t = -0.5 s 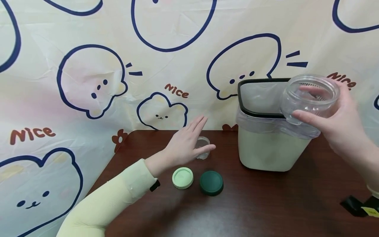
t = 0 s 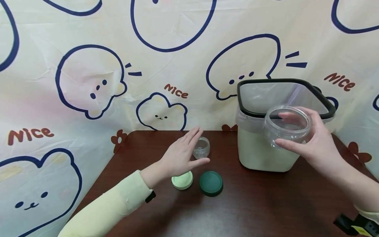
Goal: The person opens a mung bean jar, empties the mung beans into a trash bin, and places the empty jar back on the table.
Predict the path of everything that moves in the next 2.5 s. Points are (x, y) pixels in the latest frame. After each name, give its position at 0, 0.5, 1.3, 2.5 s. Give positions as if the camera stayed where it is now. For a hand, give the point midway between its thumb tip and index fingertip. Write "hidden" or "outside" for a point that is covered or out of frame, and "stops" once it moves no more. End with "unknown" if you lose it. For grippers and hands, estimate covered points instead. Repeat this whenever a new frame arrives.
large clear plastic jar: (287, 126) (272, 147) (251, 173) (239, 177)
left hand: (202, 144) (198, 155) (193, 165) (173, 161)
right hand: (281, 124) (265, 147) (245, 172) (235, 177)

